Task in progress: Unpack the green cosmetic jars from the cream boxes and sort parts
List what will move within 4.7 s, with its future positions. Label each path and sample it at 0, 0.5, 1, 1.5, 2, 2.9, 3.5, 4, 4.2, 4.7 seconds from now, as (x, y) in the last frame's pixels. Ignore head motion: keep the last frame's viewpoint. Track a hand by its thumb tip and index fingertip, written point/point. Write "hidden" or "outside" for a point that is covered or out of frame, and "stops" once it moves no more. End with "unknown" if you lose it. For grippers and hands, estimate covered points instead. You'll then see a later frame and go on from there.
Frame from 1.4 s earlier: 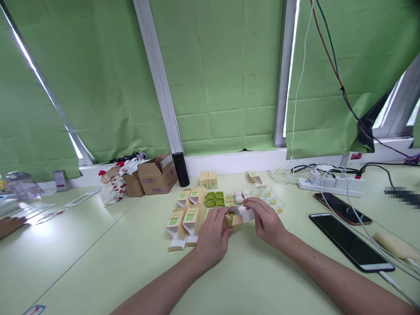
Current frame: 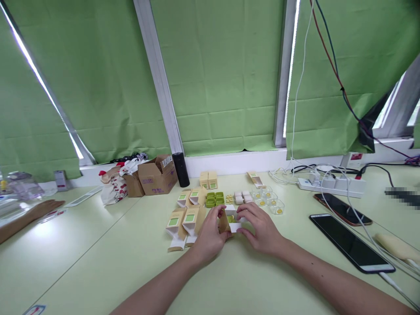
cream cardboard box with green label: (228, 221) (229, 218) (233, 219) (231, 218) (232, 217) (215, 204) (214, 204) (218, 202) (220, 203) (223, 205)
green-lidded white cosmetic jar: (230, 218) (231, 218) (234, 217) (237, 215) (243, 236) (250, 233) (243, 217) (243, 219) (243, 221) (242, 224)
left hand: (229, 233)/(227, 208) (221, 230)/(227, 210) (223, 227)/(233, 213) (220, 225)/(229, 209) (221, 224)/(232, 210) (215, 214)/(210, 195) (216, 207)/(206, 194) (214, 207)/(211, 198) (214, 209)/(212, 199) (217, 211)/(219, 201)
right hand: (242, 228)/(238, 222) (242, 225)/(237, 218) (240, 219)/(239, 222) (245, 211)/(246, 216) (239, 222)/(245, 225) (253, 227)/(250, 230) (244, 208)/(243, 211) (243, 211)/(240, 213) (242, 213)/(241, 217) (242, 218)/(237, 215)

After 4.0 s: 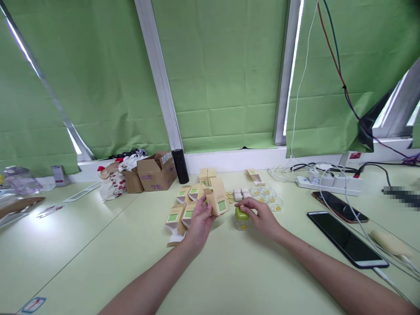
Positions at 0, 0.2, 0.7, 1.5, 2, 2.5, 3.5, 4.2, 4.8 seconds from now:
cream cardboard box with green label: (217, 199) (219, 199) (222, 201) (228, 190) (228, 193) (227, 197) (227, 198) (228, 195) (230, 195)
left hand: (212, 203)/(210, 195) (213, 205)/(211, 196) (216, 207)/(218, 197) (220, 194)/(221, 186) (230, 203)/(223, 192) (231, 207)/(223, 195) (229, 211)/(222, 195) (230, 206)/(222, 192) (228, 206)/(223, 193)
right hand: (242, 207)/(238, 209) (241, 210)/(239, 213) (241, 214)/(235, 211) (234, 190)/(233, 194) (233, 192)/(231, 195) (233, 197)/(230, 197) (231, 199)/(230, 199) (234, 195)/(232, 198) (236, 192)/(235, 200)

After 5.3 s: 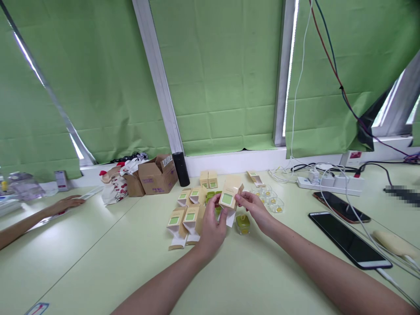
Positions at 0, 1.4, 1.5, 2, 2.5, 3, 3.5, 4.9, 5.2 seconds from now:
cream cardboard box with green label: (230, 196) (232, 200) (232, 201) (233, 203) (233, 200) (230, 198) (235, 204) (237, 181) (238, 180)
left hand: (226, 207)/(222, 195) (225, 206)/(218, 195) (225, 207)/(218, 196) (223, 203)/(221, 198) (225, 203)/(220, 208) (218, 204)/(218, 204) (220, 212)/(224, 214) (235, 175)/(231, 175) (237, 177)/(233, 175)
right hand: (234, 195)/(238, 201) (235, 194)/(231, 200) (235, 195)/(232, 199) (236, 196)/(232, 199) (235, 197)/(231, 198) (238, 198)/(240, 194) (239, 199)/(242, 202) (247, 210)/(247, 215) (248, 209)/(247, 214)

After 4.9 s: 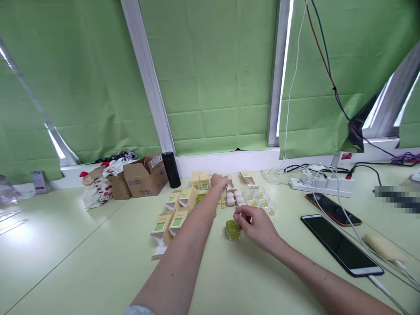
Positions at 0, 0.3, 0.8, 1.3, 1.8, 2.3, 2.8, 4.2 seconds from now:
cream cardboard box with green label: (229, 183) (230, 182) (237, 181) (238, 179) (236, 182) stops
green-lidded white cosmetic jar: (233, 227) (233, 227) (233, 227) (233, 227) (233, 227) (231, 227) (226, 215) (224, 214)
clear plastic jar shell: (233, 234) (233, 234) (233, 234) (233, 234) (233, 234) (231, 235) (229, 220) (230, 215)
left hand: (227, 177)/(223, 177) (229, 179)/(225, 177) (239, 180)/(236, 178) (241, 175)/(237, 173) (225, 186)/(228, 175) (221, 232)/(226, 220) (220, 223)/(220, 210) (219, 222)/(218, 210)
right hand: (237, 217)/(236, 223) (238, 216)/(237, 222) (238, 215)/(237, 221) (239, 215)/(237, 220) (248, 231)/(236, 216) (238, 241)/(233, 226) (232, 221)/(229, 212) (232, 223)/(233, 213)

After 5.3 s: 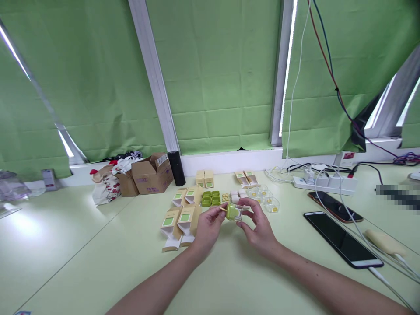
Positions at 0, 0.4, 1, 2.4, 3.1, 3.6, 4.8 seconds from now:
green-lidded white cosmetic jar: (232, 213) (231, 213) (231, 217) (220, 207) (220, 209) (221, 209) (229, 216)
clear plastic jar shell: (237, 214) (236, 213) (236, 217) (263, 198) (262, 203) (261, 204) (263, 207)
left hand: (227, 212)/(230, 207) (224, 212)/(225, 212) (224, 217)/(226, 219) (216, 203)/(212, 208) (217, 204)/(213, 208) (218, 205)/(214, 209) (227, 214)/(226, 218)
right hand: (239, 222)/(240, 203) (238, 223)/(237, 205) (235, 227)/(233, 207) (262, 197)/(259, 198) (268, 206)/(264, 208) (269, 207)/(263, 202) (239, 220)/(230, 210)

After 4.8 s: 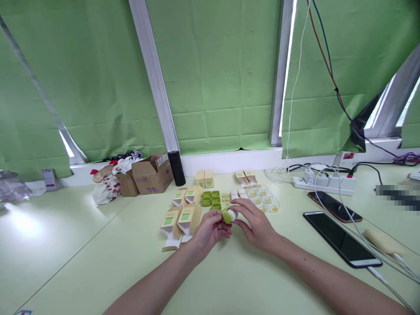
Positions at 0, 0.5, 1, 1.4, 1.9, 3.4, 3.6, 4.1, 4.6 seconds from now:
left hand: (226, 214)/(225, 218) (224, 208)/(221, 211) (227, 212)/(226, 209) (231, 217)/(231, 208) (230, 216)/(230, 207) (227, 217)/(232, 212) (227, 214)/(232, 211) (234, 219)/(230, 206) (236, 216)/(231, 207)
right hand: (238, 219)/(230, 210) (235, 216)/(236, 209) (235, 221)/(237, 208) (236, 222)/(234, 208) (236, 220)/(232, 205) (235, 219)/(228, 211) (235, 218)/(228, 211) (234, 215)/(231, 208) (234, 211)/(231, 209)

